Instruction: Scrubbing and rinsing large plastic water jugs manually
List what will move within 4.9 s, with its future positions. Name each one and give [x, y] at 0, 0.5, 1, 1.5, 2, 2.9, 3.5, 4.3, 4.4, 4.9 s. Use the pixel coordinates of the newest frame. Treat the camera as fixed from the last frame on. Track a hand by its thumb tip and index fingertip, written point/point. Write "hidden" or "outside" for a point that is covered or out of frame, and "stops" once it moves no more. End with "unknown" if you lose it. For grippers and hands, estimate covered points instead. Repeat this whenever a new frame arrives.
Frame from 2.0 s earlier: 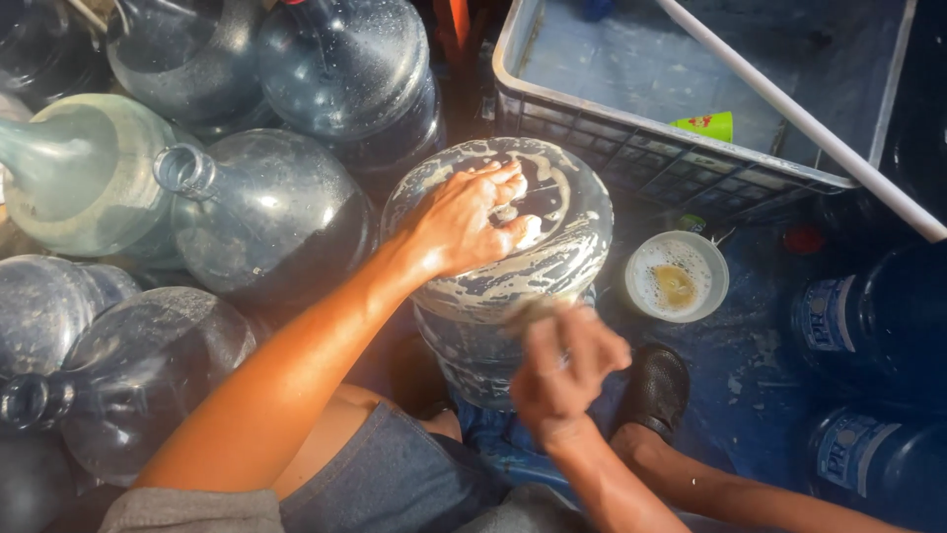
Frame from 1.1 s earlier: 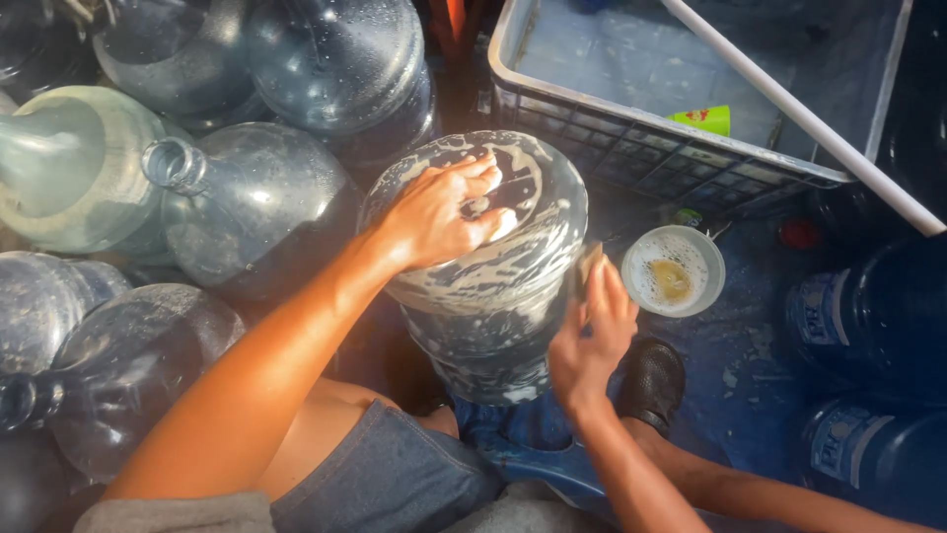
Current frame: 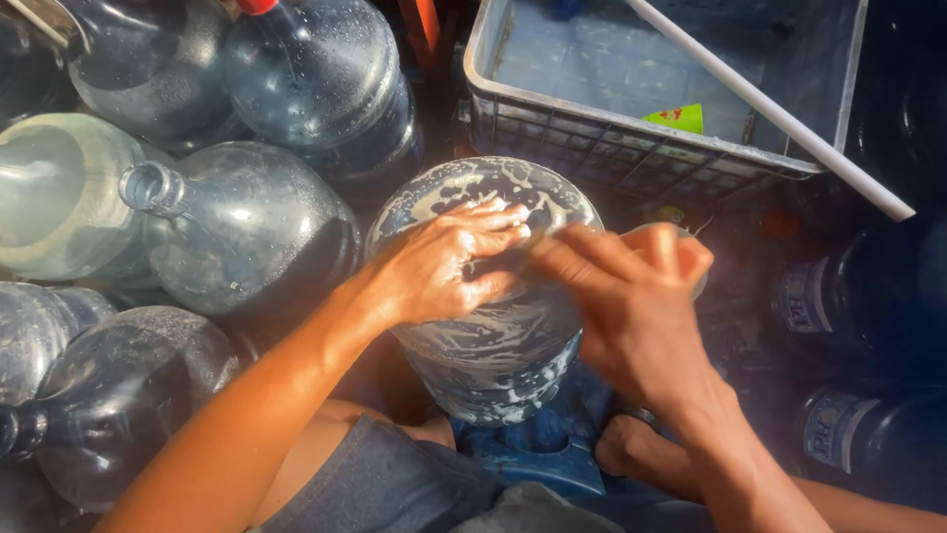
large clear plastic water jug: [485, 281] [488, 288] [496, 293] [502, 303] [460, 273] [450, 265] [441, 262] [451, 271] [454, 271] [471, 284]
grey-green scouring pad: [530, 255] [572, 239] [570, 187] [510, 174] [638, 278] hidden hidden hidden hidden hidden
yellow sponge: [652, 279] [652, 279] [652, 279] [652, 279] [616, 283] [552, 290] [536, 274] [561, 237] [514, 250] hidden
left hand: [509, 287]/[527, 231] [494, 277]/[517, 234] [502, 292]/[525, 253] [511, 310]/[528, 270] [462, 267]/[468, 220] [460, 232]/[469, 200] [462, 207]/[444, 187] [482, 222]/[464, 195] [480, 228]/[470, 195] [494, 258]/[499, 220]
right hand: [598, 304]/[532, 254] [612, 273]/[563, 234] [580, 210]/[557, 189] [559, 184]/[492, 169] [648, 284]/[644, 275] [551, 318]/[568, 267] [526, 293]/[560, 254] [549, 270]/[557, 213] [503, 293]/[487, 260] [526, 294]/[503, 264]

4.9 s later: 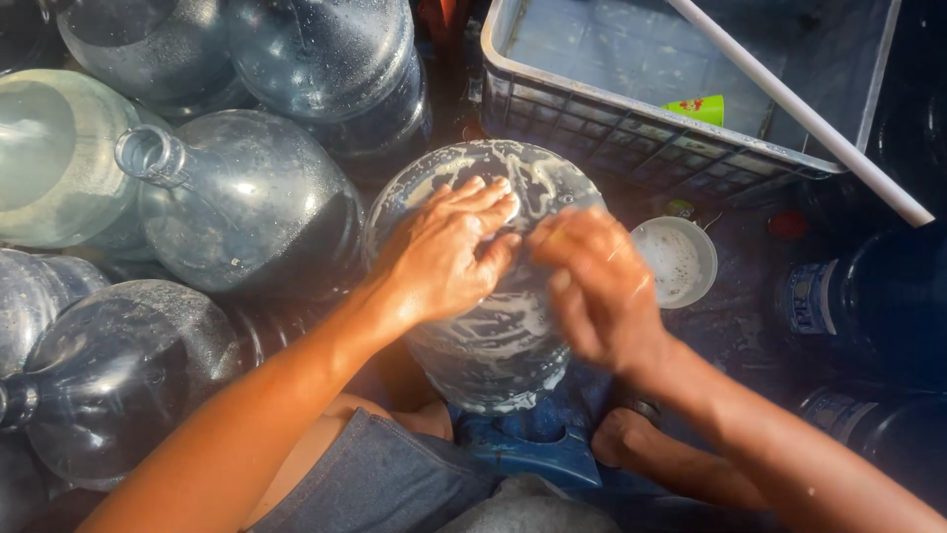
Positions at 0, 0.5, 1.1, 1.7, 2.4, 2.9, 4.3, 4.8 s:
large clear plastic water jug: [485, 266] [559, 319] [543, 303] [520, 284] [493, 291] [524, 321] [451, 244] [485, 226]
yellow sponge: hidden hidden hidden hidden [575, 223] hidden [517, 324] [509, 294]
left hand: [512, 241]/[517, 201] [600, 342]/[580, 308] [516, 290]/[472, 216] [426, 252]/[405, 220] [414, 230]/[390, 200] [461, 329]/[384, 281] [376, 173]/[380, 132] [407, 176]/[420, 147]
right hand: [551, 279]/[525, 248] [485, 177]/[498, 195] [512, 192]/[500, 176] [457, 405]/[414, 313] [565, 256]/[558, 191] [585, 227]/[614, 215] [498, 330]/[546, 283] [463, 317]/[499, 286]

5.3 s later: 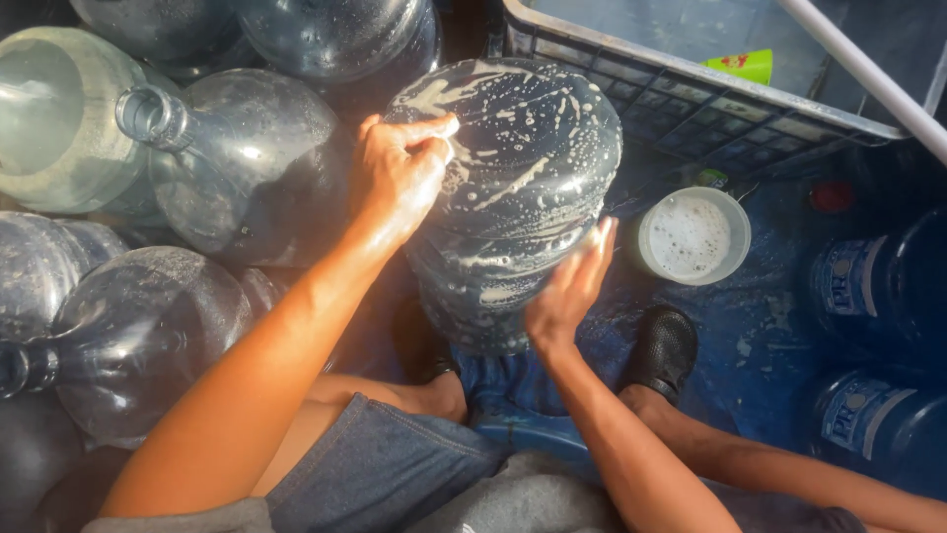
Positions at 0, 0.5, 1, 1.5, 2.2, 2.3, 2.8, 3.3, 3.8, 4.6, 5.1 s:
large clear plastic water jug: [500, 195] [504, 202] [485, 202] [484, 202] [469, 196] [468, 197] [469, 200] [477, 204] [482, 210] [502, 243] [515, 255]
yellow sponge: [590, 240] [573, 253] [556, 266] [551, 250] [520, 280] [499, 286] [529, 284] [559, 282] [559, 295] hidden hidden
left hand: [447, 137]/[458, 118] [507, 163]/[501, 147] [562, 190]/[522, 138] [558, 200]/[523, 143] [564, 167]/[503, 113] [559, 162]/[501, 113] [559, 153]/[487, 118] [560, 183]/[512, 115] [549, 218]/[517, 138] [574, 284]/[548, 200] [478, 228]/[398, 171]
right hand: [583, 254]/[604, 224] [612, 193]/[594, 177] [526, 283]/[547, 243] [553, 258]/[585, 211] [505, 292]/[545, 258] [467, 320]/[497, 292] [432, 319]/[418, 312] [538, 314]/[580, 267] [530, 313]/[574, 289] [609, 233]/[595, 212] [634, 151]/[590, 128]

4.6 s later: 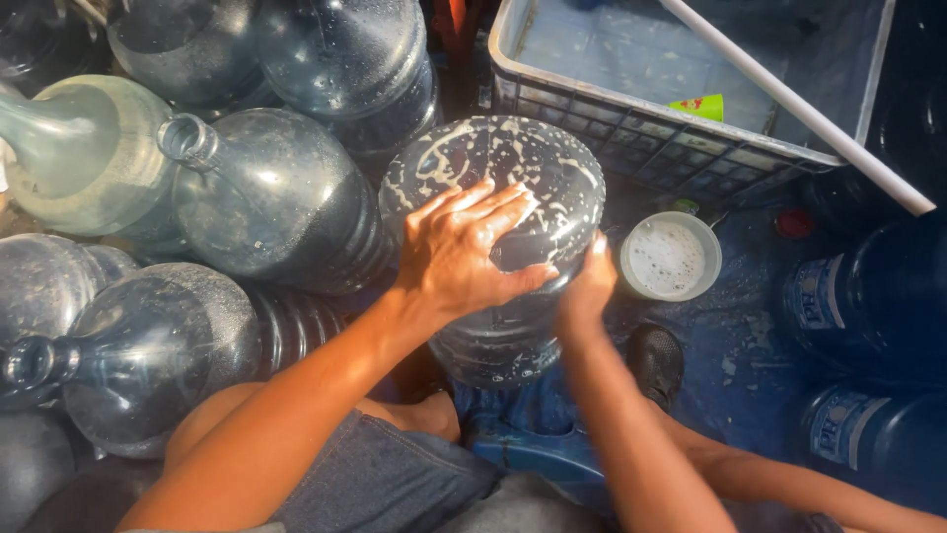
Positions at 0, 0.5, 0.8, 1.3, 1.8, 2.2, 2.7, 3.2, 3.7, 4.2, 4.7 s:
large clear plastic water jug: [493, 237] [505, 253] [478, 258] [468, 248] [477, 243] [476, 237] [473, 234] [460, 241] [447, 240] [470, 240] [502, 235]
left hand: [556, 270]/[531, 199] [472, 227]/[401, 184] [435, 192]/[404, 161] [462, 146]/[434, 122] [503, 163]/[477, 119] [519, 141]/[491, 105] [526, 138]/[497, 103] [509, 148]/[453, 107] [506, 197]/[499, 130] [478, 171]/[469, 126] [517, 259]/[534, 191]
right hand: [590, 240]/[576, 224] [602, 158]/[566, 145] [581, 302]/[613, 240] [546, 291]/[558, 243] [554, 274]/[551, 230] [514, 305]/[559, 250] [473, 313]/[472, 268] [537, 223]/[560, 197] [536, 200]/[513, 192] [538, 216]/[524, 217] [532, 212]/[510, 221]

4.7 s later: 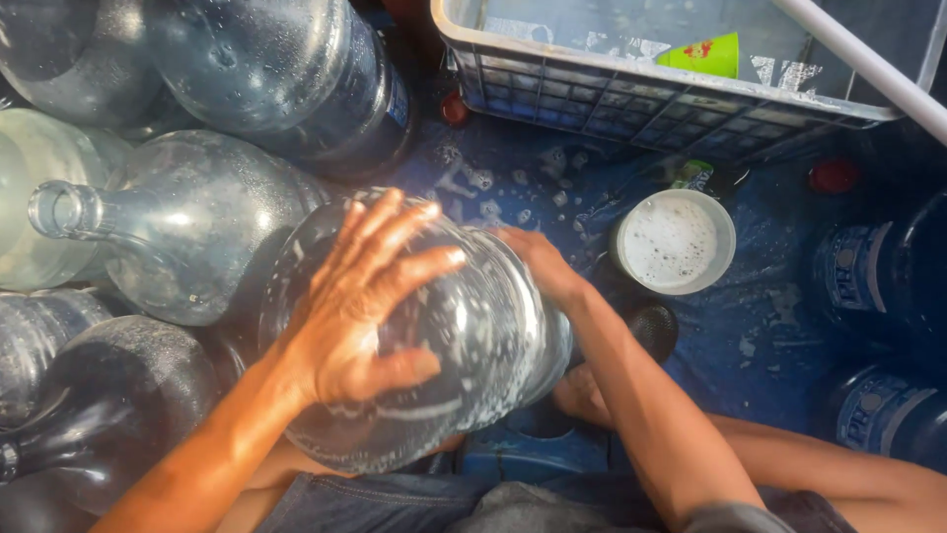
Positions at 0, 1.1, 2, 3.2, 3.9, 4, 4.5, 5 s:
large clear plastic water jug: [414, 329] [415, 261] [425, 246] [442, 380] [414, 341] [418, 350] [430, 374] [462, 382]
yellow sponge: hidden [523, 334] [566, 267] hidden hidden hidden hidden hidden
left hand: [432, 363]/[458, 258] [344, 130]/[325, 126] [391, 106]/[351, 110] [478, 523]/[566, 448] [442, 351]/[437, 235] [455, 383]/[465, 259] [477, 384]/[508, 306] [381, 374]/[348, 269]
right hand: [492, 233]/[471, 238] [486, 370]/[518, 343] [554, 310]/[568, 266] [528, 256]/[511, 256] [538, 248]/[529, 235] [509, 212]/[493, 209] [459, 244]/[463, 203] [540, 299]/[528, 219]

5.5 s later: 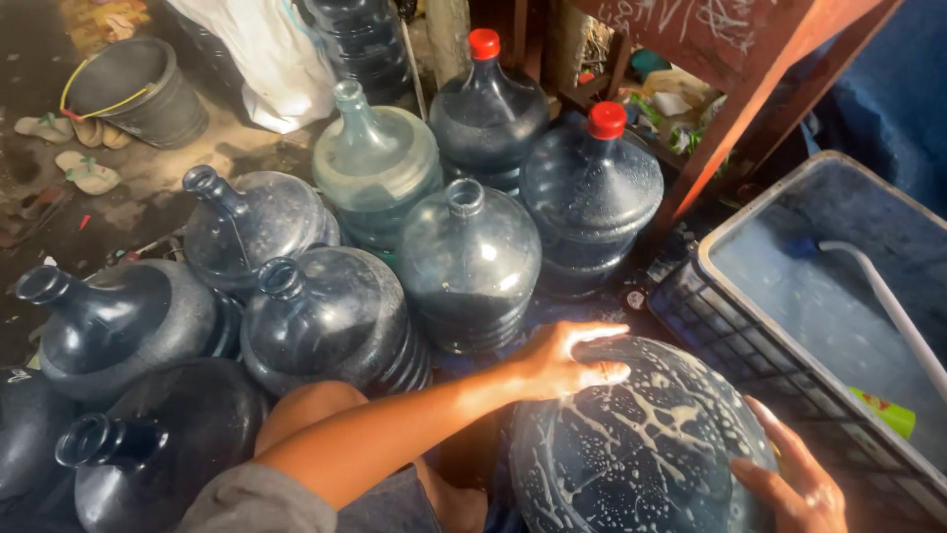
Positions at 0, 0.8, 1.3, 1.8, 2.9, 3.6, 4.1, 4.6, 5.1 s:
large clear plastic water jug: [642, 452] [589, 423] [606, 432] [616, 423] [639, 354] [639, 339] [669, 403] [672, 388] [665, 391]
yellow sponge: hidden hidden [719, 521] outside stops
lime green plastic mug: [885, 412] [885, 412] [885, 412] [885, 412] hidden hidden [899, 394] [901, 412] [909, 401]
left hand: [626, 376]/[627, 327] [638, 384]/[639, 348] [634, 342]/[616, 319] [611, 326]/[563, 299] [634, 321]/[591, 322] [638, 306]/[600, 305] [625, 313]/[582, 313] [622, 344]/[600, 339] [613, 371]/[577, 297]

